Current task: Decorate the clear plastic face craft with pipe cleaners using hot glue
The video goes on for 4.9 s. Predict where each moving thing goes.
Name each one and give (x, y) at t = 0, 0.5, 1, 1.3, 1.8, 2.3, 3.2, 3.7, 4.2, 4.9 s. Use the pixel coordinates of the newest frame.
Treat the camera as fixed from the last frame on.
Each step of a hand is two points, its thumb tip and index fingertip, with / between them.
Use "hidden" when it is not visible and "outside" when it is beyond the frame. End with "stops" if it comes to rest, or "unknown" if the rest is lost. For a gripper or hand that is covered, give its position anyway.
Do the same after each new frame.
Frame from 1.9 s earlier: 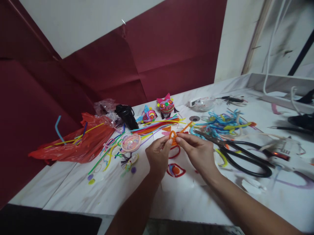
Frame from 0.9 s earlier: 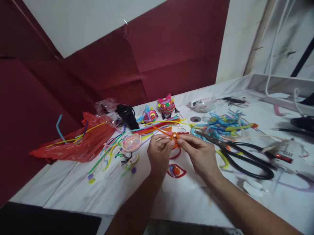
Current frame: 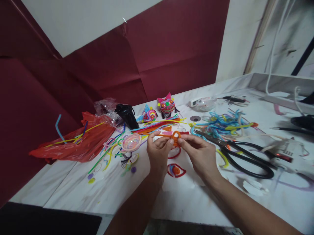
left hand: (173, 139)/(160, 134) (169, 139)/(157, 135) (173, 139)/(172, 135) (172, 139)/(173, 137) (174, 144)/(178, 136) (170, 140)/(173, 140) (174, 141)/(168, 140) (174, 141)/(169, 137) stops
right hand: (177, 139)/(179, 137) (177, 139)/(179, 138) (178, 138)/(179, 138) (178, 139)/(180, 139) (177, 140)/(179, 142) (177, 141)/(178, 141) (178, 138)/(179, 144) (177, 138)/(180, 146) (179, 137)/(179, 136) (177, 139)/(173, 137)

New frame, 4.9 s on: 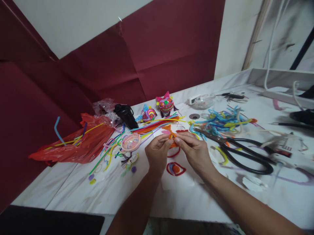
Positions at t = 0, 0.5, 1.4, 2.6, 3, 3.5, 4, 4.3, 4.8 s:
left hand: (172, 139)/(169, 136) (173, 139)/(166, 135) (174, 140)/(170, 137) (170, 142)/(177, 140) (173, 142)/(171, 141) (174, 141)/(167, 139) stops
right hand: (175, 138)/(172, 136) (176, 139)/(174, 131) (179, 139)/(179, 134) (177, 139)/(181, 135) (177, 142)/(180, 136) (174, 141)/(176, 135) (175, 139)/(175, 140) stops

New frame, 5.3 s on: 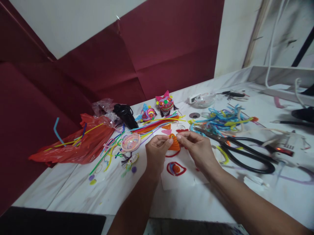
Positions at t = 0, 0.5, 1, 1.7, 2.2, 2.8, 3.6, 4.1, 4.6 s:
right hand: (175, 136)/(178, 137) (174, 139)/(171, 137) (176, 138)/(174, 137) (178, 138)/(174, 138) (178, 137)/(175, 137) (175, 139)/(173, 140) (174, 142)/(170, 144) (176, 139)/(173, 140) (175, 140)/(173, 138)

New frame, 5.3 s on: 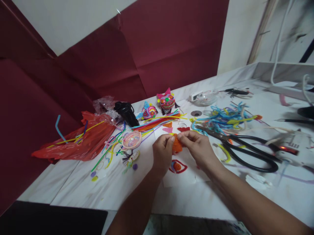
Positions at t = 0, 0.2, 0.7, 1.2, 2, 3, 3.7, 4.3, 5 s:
right hand: (177, 135)/(178, 139) (176, 135)/(177, 141) (178, 133)/(178, 139) (172, 141)/(176, 141) (175, 137)/(177, 141) stops

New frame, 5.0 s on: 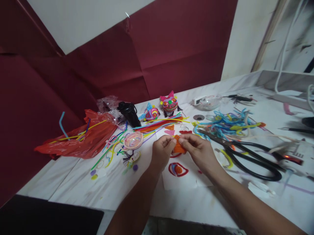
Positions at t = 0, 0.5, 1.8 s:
orange pipe cleaner ear: (179, 146) (181, 143) (178, 136)
right hand: (179, 139)/(178, 140) (180, 137)/(180, 140) (181, 138)/(184, 144)

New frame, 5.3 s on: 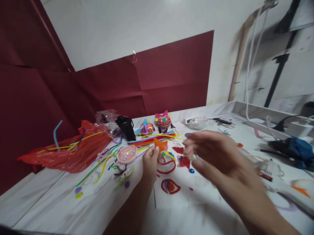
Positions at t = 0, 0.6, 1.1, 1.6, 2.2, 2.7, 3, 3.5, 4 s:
orange pipe cleaner ear: (160, 145) (165, 147) (178, 133) (181, 136) (181, 137) (176, 145) (176, 148) (173, 148) (172, 147)
smaller orange pipe cleaner ear: (165, 142) (165, 142) (165, 142) (165, 142) (162, 138) (156, 146) (156, 152) (155, 156) (156, 156)
clear plastic face craft with red mouth: (166, 163) (166, 163) (166, 163) (166, 163) (166, 163) (166, 163) (166, 163) (166, 163) (166, 171)
left hand: (159, 146)/(160, 154) (166, 150)/(166, 160) (164, 142)/(166, 142) (163, 147)/(165, 144) (161, 139)/(161, 139) (156, 147)/(156, 142) (156, 150)/(154, 149) (155, 154)/(150, 152) (154, 155)/(149, 153)

